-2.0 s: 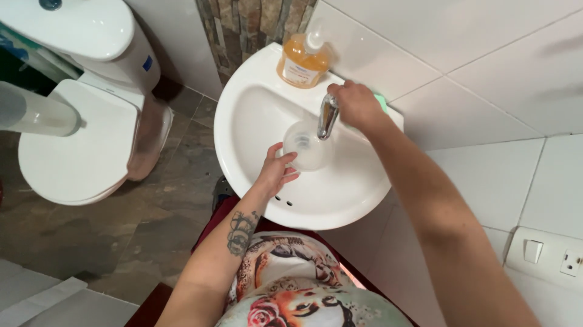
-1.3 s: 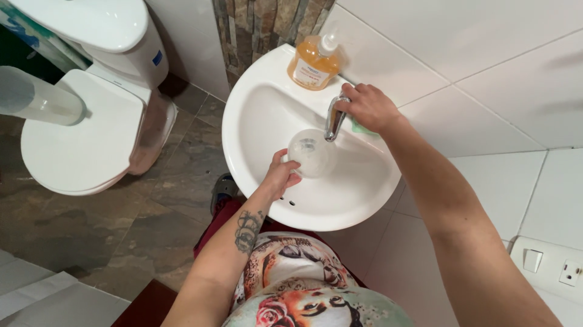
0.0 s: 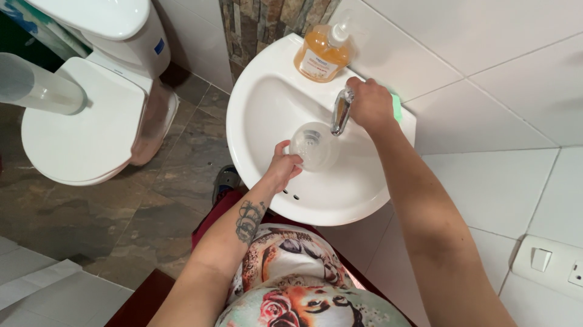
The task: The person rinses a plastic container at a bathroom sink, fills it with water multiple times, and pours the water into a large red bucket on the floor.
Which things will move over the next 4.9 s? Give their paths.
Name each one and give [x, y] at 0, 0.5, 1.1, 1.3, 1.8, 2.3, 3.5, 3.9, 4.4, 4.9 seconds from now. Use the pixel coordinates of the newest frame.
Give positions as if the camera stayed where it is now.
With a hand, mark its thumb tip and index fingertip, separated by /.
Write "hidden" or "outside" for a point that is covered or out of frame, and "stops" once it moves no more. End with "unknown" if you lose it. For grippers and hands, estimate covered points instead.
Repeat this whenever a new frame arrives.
clear round plastic container: [313, 146] [315, 148] [315, 148] [314, 147] [315, 147] [317, 145] [317, 146] [317, 151] [311, 150] [255, 155]
left hand: [301, 161]/[290, 142] [302, 163]/[291, 143] [302, 162]/[291, 142] [302, 161]/[290, 142] [302, 161]/[291, 142] [304, 160]/[292, 141] [304, 159]/[294, 141] [305, 164]/[296, 145] [296, 167]/[284, 144] [237, 176]/[227, 152]
right hand: [357, 103]/[351, 86] [357, 102]/[352, 86] [358, 103]/[352, 87] [358, 101]/[352, 85] [359, 102]/[353, 87] [358, 102]/[355, 85] [346, 89]/[370, 92] [345, 100]/[361, 91] [344, 84]/[363, 82] [326, 93]/[336, 109]

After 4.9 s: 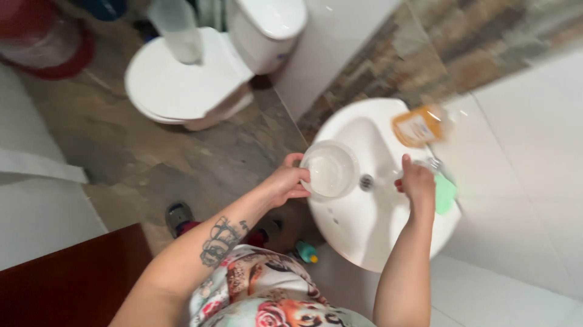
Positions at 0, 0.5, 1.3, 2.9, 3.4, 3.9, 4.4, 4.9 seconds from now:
clear round plastic container: [329, 170] [197, 102] [101, 9] [132, 16] outside outside outside outside
blue plastic bucket: [102, 7] [102, 7] [102, 7] hidden hidden [120, 36] [129, 37] [126, 44]
left hand: [309, 177]/[304, 156] [170, 114]/[169, 96] [23, 13]/[31, 26] unknown
right hand: [405, 157]/[401, 174] [230, 97]/[217, 99] [113, 16]/[123, 2] [129, 21]/[145, 18] outside outside outside outside

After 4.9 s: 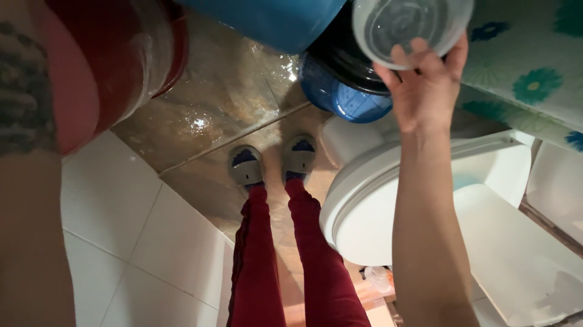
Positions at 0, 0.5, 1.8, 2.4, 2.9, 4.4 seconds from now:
clear round plastic container: [412, 22] [404, 33] [393, 25] [323, 13] [315, 2] [449, 88]
blue plastic bucket: [253, 18] [243, 21] [217, 45] [230, 46] [229, 52] [261, 1]
right hand: [419, 51]/[457, 20] [411, 80]/[442, 33] [403, 70]/[431, 28] [335, 52]/outside [333, 55]/outside [466, 140]/[495, 109]

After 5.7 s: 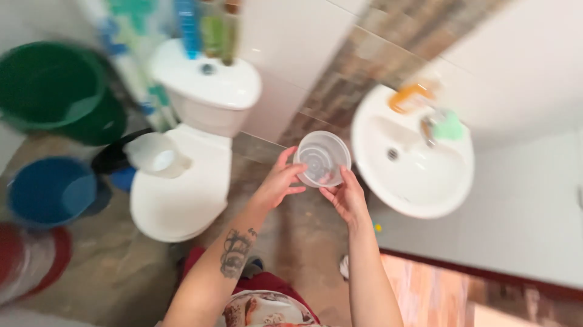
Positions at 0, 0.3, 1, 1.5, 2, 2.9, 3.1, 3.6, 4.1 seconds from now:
clear round plastic container: [322, 159] [372, 172] [397, 172] [399, 158] [401, 165] stops
left hand: [302, 163]/[295, 149] [361, 172]/[348, 158] [392, 172]/[378, 161] [394, 168]/[378, 158] [397, 173]/[379, 163] stops
right hand: [344, 167]/[335, 165] [399, 181]/[394, 179] [427, 123]/[437, 117] [423, 127]/[421, 120] [440, 128]/[428, 132] [437, 124]/[422, 123] stops

